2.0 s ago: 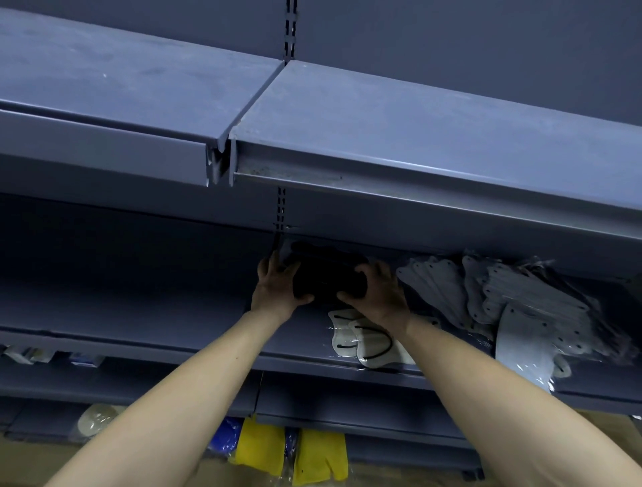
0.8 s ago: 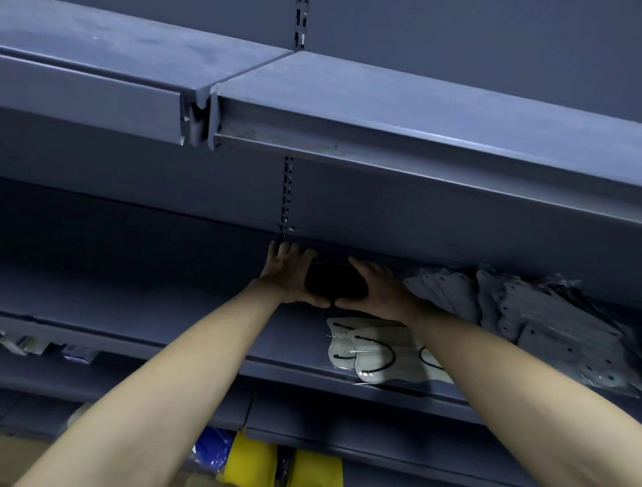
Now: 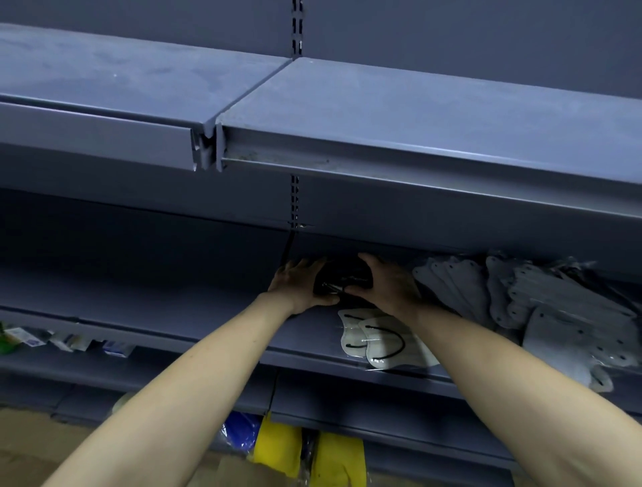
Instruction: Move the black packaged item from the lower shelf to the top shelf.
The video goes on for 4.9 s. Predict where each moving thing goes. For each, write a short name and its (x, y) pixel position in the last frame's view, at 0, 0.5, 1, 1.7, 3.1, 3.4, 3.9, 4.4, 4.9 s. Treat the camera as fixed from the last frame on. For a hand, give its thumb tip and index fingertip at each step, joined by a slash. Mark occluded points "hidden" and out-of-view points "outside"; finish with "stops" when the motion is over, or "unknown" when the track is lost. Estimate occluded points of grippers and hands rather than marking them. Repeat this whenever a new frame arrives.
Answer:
stack of black packaged masks: (341, 278) (337, 278) (328, 302) (292, 364) outside outside outside outside outside
left hand: (338, 300)/(326, 254) (300, 280)/(313, 259) (284, 321)/(296, 285) (232, 416)/(251, 353) outside outside outside outside outside
right hand: (347, 287)/(361, 251) (345, 286)/(360, 259) (368, 312)/(349, 269) (342, 406)/(322, 350) outside outside outside outside outside

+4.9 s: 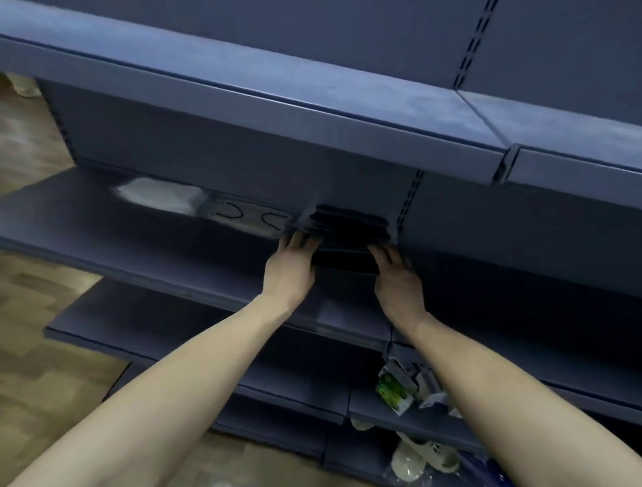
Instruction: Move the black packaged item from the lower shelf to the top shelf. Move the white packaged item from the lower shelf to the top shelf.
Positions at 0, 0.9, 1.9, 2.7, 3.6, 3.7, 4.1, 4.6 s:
stack of black packaged masks: (344, 259) (353, 223) (352, 221) (356, 222) (356, 222) (356, 222) hidden hidden
left hand: (305, 264)/(317, 237) (349, 237)/(338, 201) (344, 230)/(342, 209) (343, 277)/(351, 249) outside outside outside outside
right hand: (389, 276)/(373, 242) (356, 230)/(377, 209) (352, 231)/(360, 212) (361, 264)/(376, 242) outside outside outside outside

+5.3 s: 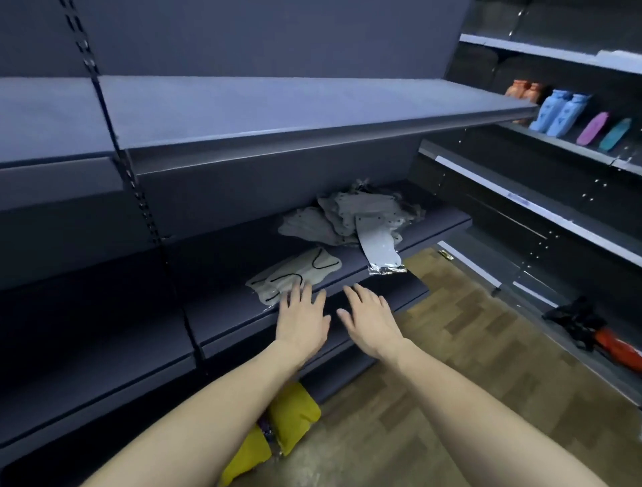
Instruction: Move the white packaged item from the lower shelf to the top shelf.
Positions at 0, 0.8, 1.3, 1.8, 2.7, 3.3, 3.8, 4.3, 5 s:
pale blue-white mask in clear wrapper: (379, 242) (379, 242) (379, 242) (373, 244) (385, 207) (391, 205) (392, 216) stops
white packaged mask with black loops: hidden hidden hidden hidden hidden (342, 236) (317, 234) (296, 255) (290, 266)
left hand: (328, 312)/(320, 285) (296, 276)/(294, 251) (303, 263)/(298, 247) (349, 253)/(348, 247) (344, 263)/(342, 257) (335, 250)/(339, 240) (308, 240)/(305, 230) (313, 260)/(290, 247) (314, 267)/(274, 261)
right hand: (341, 307)/(348, 284) (307, 259)/(306, 259) (319, 254)/(312, 246) (360, 236)/(356, 225) (352, 231)/(343, 231) (350, 235)/(343, 228) (332, 254)/(314, 232) (310, 258)/(296, 244) (307, 269)/(295, 263)

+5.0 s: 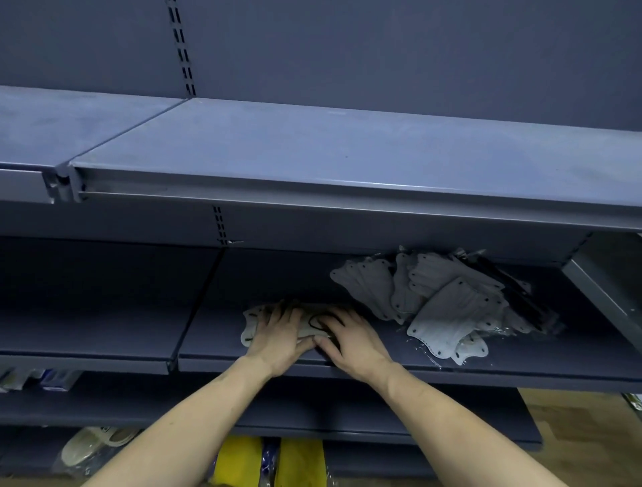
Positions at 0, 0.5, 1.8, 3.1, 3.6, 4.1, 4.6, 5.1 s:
stack of white packaged masks with black loops: (286, 327) (286, 327) (286, 327) (286, 327) (286, 327) (286, 327) (286, 327) (265, 326)
white packaged mask with black loops: (365, 285) (368, 283) (344, 283) (360, 292) (357, 289) (358, 295) (331, 293) (294, 316)
left hand: (324, 336)/(301, 305) (345, 325)/(340, 299) (329, 313)/(323, 274) (336, 309)/(329, 271) (336, 310)/(335, 288) (333, 310)/(331, 289) (307, 321)/(296, 290) (304, 326)/(288, 305)
right hand: (317, 334)/(319, 318) (373, 320)/(381, 297) (382, 316)/(375, 304) (381, 312)/(383, 281) (360, 312)/(373, 278) (357, 312)/(365, 284) (360, 322)/(348, 290) (321, 323)/(327, 296)

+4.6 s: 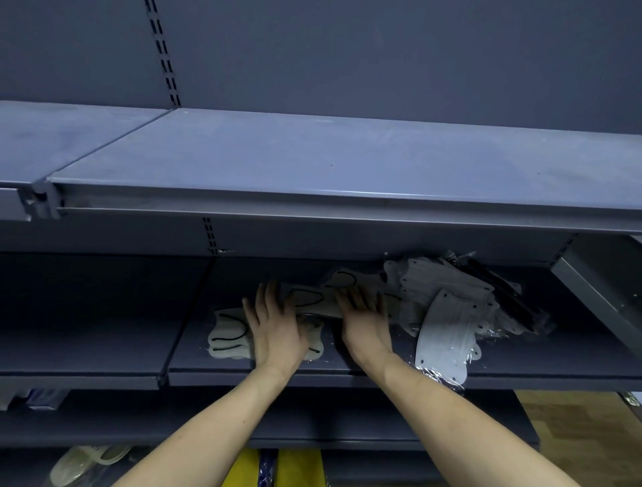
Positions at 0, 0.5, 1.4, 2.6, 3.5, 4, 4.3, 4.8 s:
stack of white packaged masks with black loops: (253, 335) (260, 335) (258, 329) (265, 331) (270, 327) (276, 330) (271, 333) (288, 337)
white packaged mask with black loops: (323, 300) (287, 325) hidden hidden hidden hidden hidden hidden
white packaged mask with black loops: (361, 283) (361, 283) (356, 291) (292, 318) hidden hidden hidden hidden
white packaged mask with black loops: hidden hidden hidden (360, 297) (291, 315) hidden hidden hidden
left hand: (299, 330)/(288, 299) (296, 335)/(280, 313) (316, 327)/(306, 290) (289, 329)/(283, 307) (293, 332)/(239, 298) (282, 356)/(248, 306) (273, 354)/(250, 309) (276, 370)/(273, 304)
right hand: (354, 329)/(340, 297) (313, 331)/(319, 304) (368, 325)/(369, 319) (360, 322)/(365, 321) (303, 332)/(301, 329) (290, 333)/(301, 306) (276, 375)/(292, 319) (292, 367)/(299, 315)

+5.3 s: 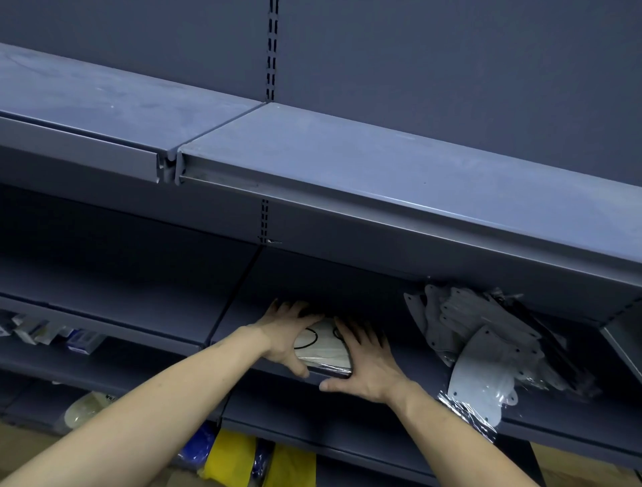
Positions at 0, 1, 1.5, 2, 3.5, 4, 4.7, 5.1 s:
stack of white packaged masks with black loops: (321, 346) (313, 367) (310, 373) (199, 391) outside outside outside outside
left hand: (308, 375)/(322, 312) (280, 357)/(302, 341) (260, 397)/(284, 365) (140, 438)/(163, 383) outside outside outside outside
right hand: (322, 385)/(339, 315) (323, 393)/(334, 349) (350, 394)/(330, 360) (246, 406)/(224, 372) outside outside outside outside

